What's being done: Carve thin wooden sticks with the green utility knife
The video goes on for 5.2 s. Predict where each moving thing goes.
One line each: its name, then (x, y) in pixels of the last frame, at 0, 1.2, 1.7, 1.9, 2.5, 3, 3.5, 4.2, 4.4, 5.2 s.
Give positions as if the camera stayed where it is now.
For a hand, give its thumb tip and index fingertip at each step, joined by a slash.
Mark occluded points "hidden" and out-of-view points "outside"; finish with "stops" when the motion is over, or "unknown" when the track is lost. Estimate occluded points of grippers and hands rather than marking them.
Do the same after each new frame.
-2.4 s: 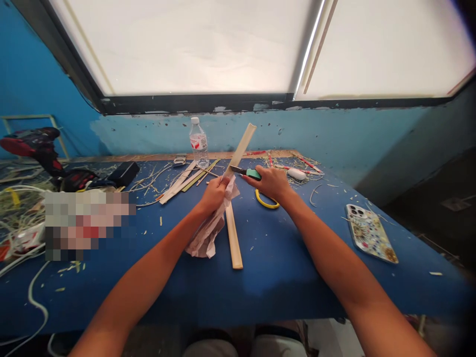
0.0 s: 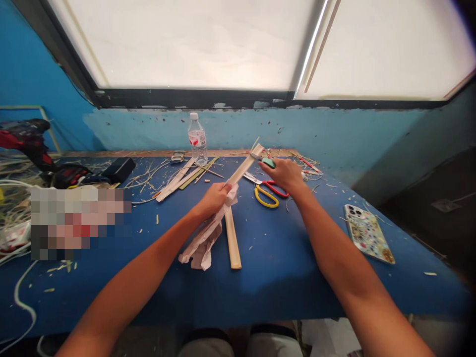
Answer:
green and black utility knife: (268, 163) (252, 177) (265, 164) (253, 174) (257, 175) (255, 175) (252, 172) (245, 178) (246, 178) (252, 171)
flat bamboo strip: (242, 170) (236, 185) (252, 161) (249, 156) (252, 160) (248, 161) (238, 162) stops
pale pink cloth: (207, 236) (196, 233) (208, 211) (212, 215) (210, 223) (208, 229) stops
left hand: (236, 183)/(231, 194) (229, 190)/(225, 196) (212, 162)/(223, 169) (220, 165)/(230, 164) (235, 178)/(233, 169) (239, 184)/(237, 190) (230, 181)/(228, 189) (238, 181)/(232, 193) stops
right hand: (256, 167)/(268, 173) (258, 182)/(255, 179) (252, 163)/(254, 165) (239, 169)/(244, 170) (246, 169)/(251, 169) (241, 171)/(247, 173) (241, 173)/(248, 176) (251, 181)/(252, 180) (252, 181)/(252, 181) (259, 174)/(258, 174)

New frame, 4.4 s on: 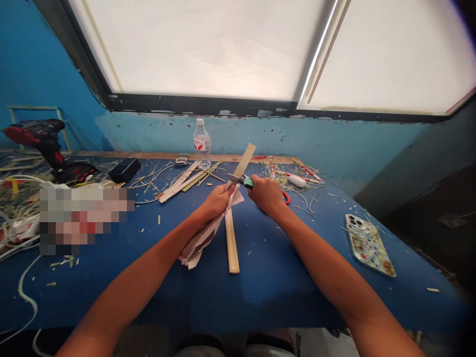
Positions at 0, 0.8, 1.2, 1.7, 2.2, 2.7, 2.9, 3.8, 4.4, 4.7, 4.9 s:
green and black utility knife: (248, 182) (253, 176) (254, 175) (272, 168) (258, 177) (262, 175) (260, 176) (260, 172) (267, 173) (264, 182) (264, 186)
flat bamboo strip: (241, 169) (240, 170) (240, 173) (244, 181) (241, 179) (241, 176) (243, 177) (241, 175) (240, 173) (240, 171) (245, 174)
right hand: (254, 185)/(254, 185) (260, 179)/(259, 180) (262, 177)/(260, 178) (274, 172)/(277, 173) (269, 178)/(268, 179) (263, 179)/(265, 179) (263, 178)/(264, 179) (272, 175)/(272, 175) (267, 178)/(268, 178) (253, 178)/(261, 187) (260, 167)/(258, 185)

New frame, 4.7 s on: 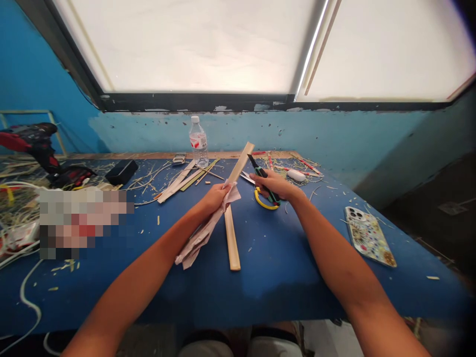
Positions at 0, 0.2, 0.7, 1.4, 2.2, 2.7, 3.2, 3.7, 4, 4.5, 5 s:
green and black utility knife: (263, 178) (262, 182) (265, 170) (258, 171) (255, 175) (264, 162) (289, 163) (274, 168) (267, 168) (270, 164) (279, 161)
flat bamboo strip: (237, 169) (243, 171) (235, 161) (236, 164) (236, 167) (239, 169) (249, 183) (231, 160) (233, 157) (238, 163) (244, 169)
pale pink cloth: (204, 230) (202, 231) (204, 229) (205, 232) (204, 234) (203, 234) (200, 247) (205, 226) (209, 222) (203, 228) (205, 228)
left hand: (238, 184)/(230, 194) (241, 188)/(230, 195) (235, 179)/(227, 191) (235, 179)/(229, 191) (237, 181)/(231, 193) (241, 180)/(235, 192) (245, 194)/(233, 200) (232, 178)/(226, 188) (234, 179)/(228, 189) (226, 183)/(225, 189) (231, 186)/(227, 189)
right hand: (251, 175)/(259, 184) (257, 164)/(256, 182) (253, 170)/(262, 177) (265, 174)/(263, 173) (258, 177)/(259, 176) (269, 168)/(269, 167) (291, 170)/(290, 170) (273, 171)/(276, 169) (263, 170)/(266, 168) (266, 165)/(269, 168) (278, 164)/(281, 165)

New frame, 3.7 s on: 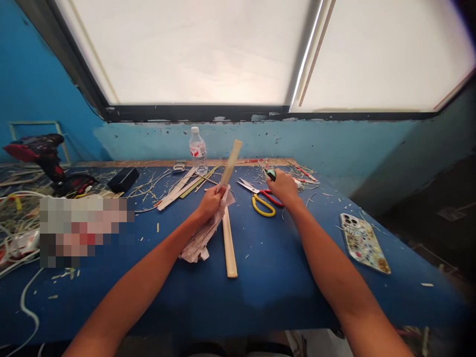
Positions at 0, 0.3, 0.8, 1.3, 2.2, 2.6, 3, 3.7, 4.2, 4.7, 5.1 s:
green and black utility knife: (271, 176) (265, 176) (267, 172) (276, 169) (266, 174) (257, 180) (257, 179) (240, 200) (237, 204) (234, 197) (236, 191)
flat bamboo strip: (229, 169) (231, 166) (236, 171) (242, 177) (225, 169) (230, 165) (212, 162) (220, 219) (216, 223) stops
flat bamboo strip: (229, 244) (229, 244) (229, 244) (229, 244) (229, 244) (229, 244) (229, 244) (229, 244) (229, 244) (235, 223) (230, 216)
pale pink cloth: (204, 233) (208, 229) (202, 234) (204, 235) (212, 228) (214, 225) (211, 218) (184, 257) (189, 227) (193, 227) (195, 231)
left hand: (230, 186)/(225, 195) (232, 186)/(227, 196) (225, 191)/(224, 196) (229, 193)/(226, 196) (229, 189)/(229, 187) (234, 190)/(232, 189) (212, 180)/(215, 184) (219, 210)/(213, 210) (199, 194)/(195, 188) (212, 196)/(210, 193) (222, 203)/(212, 200)
right hand: (271, 179)/(273, 177) (261, 177)/(264, 176) (263, 173)/(267, 176) (275, 172)/(278, 173) (262, 176)/(265, 178) (251, 181)/(256, 182) (252, 181)/(256, 182) (235, 206)/(242, 211) (229, 211)/(241, 212) (230, 205)/(235, 209) (231, 201)/(235, 205)

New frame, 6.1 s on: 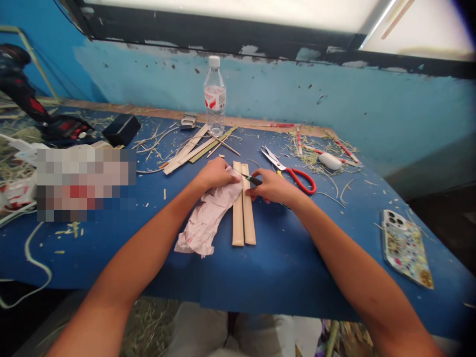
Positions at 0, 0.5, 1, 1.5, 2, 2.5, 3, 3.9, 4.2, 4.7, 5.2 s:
green and black utility knife: (256, 180) (256, 183) (256, 183) (256, 182) (265, 171) (263, 171) (257, 173) (280, 167) (278, 171) (274, 173) (273, 172)
flat bamboo strip: (238, 204) (238, 205) (238, 205) (238, 206) (237, 207) (238, 207) (237, 206) (244, 137) (244, 144) (241, 142) (240, 138)
flat bamboo strip: (248, 204) (248, 206) (249, 206) (249, 207) (248, 207) (248, 207) (246, 208) (253, 166) stops
pale pink cloth: (207, 217) (207, 218) (207, 218) (204, 220) (206, 220) (207, 221) (209, 220) (219, 216) (216, 216) (215, 220) (214, 216)
left hand: (240, 182)/(228, 182) (240, 181)/(226, 180) (240, 181)/(228, 181) (242, 178)/(231, 176) (241, 176)/(234, 167) (243, 175)/(232, 168) (244, 174)/(237, 171) (259, 144)/(252, 138) (260, 151)/(248, 150) (254, 142)/(240, 155) (250, 142)/(243, 133)
right hand: (247, 194)/(249, 183) (247, 196)/(253, 187) (248, 196)/(252, 196) (249, 192)/(255, 195) (253, 175)/(257, 181) (253, 177)/(253, 183) (246, 185)/(250, 184) (257, 167)/(261, 153) (257, 170)/(260, 155) (253, 173)/(254, 154) (254, 171)/(254, 155)

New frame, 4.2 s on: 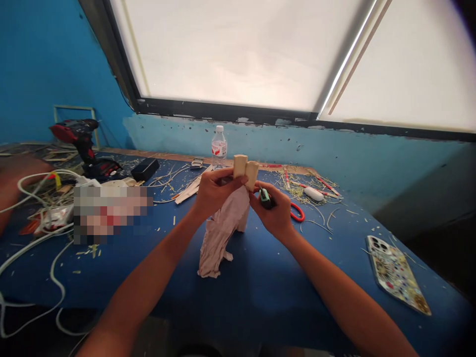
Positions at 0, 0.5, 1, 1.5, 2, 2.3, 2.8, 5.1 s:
green and black utility knife: (265, 196) (262, 199) (262, 198) (263, 198) (262, 198) (262, 198) (272, 186) (256, 215)
flat bamboo strip: (239, 178) (237, 175) (238, 174) (239, 174) (241, 173) (241, 173) (240, 171) (250, 193)
flat bamboo strip: (248, 193) (247, 192) (247, 191) (249, 190) (249, 190) (249, 190) (258, 189) (235, 188)
left hand: (250, 182)/(243, 182) (246, 177)/(238, 185) (244, 177)/(240, 172) (245, 181)/(233, 164) (245, 180)/(234, 159) (245, 180)/(235, 159) (244, 178)/(238, 159) (138, 170)/(132, 167)
right hand: (250, 196)/(252, 186) (248, 199)/(248, 185) (249, 197)/(248, 186) (249, 196)/(249, 191) (249, 195)/(249, 191) (249, 195)/(248, 191) (259, 183)/(261, 185) (246, 196)/(246, 198)

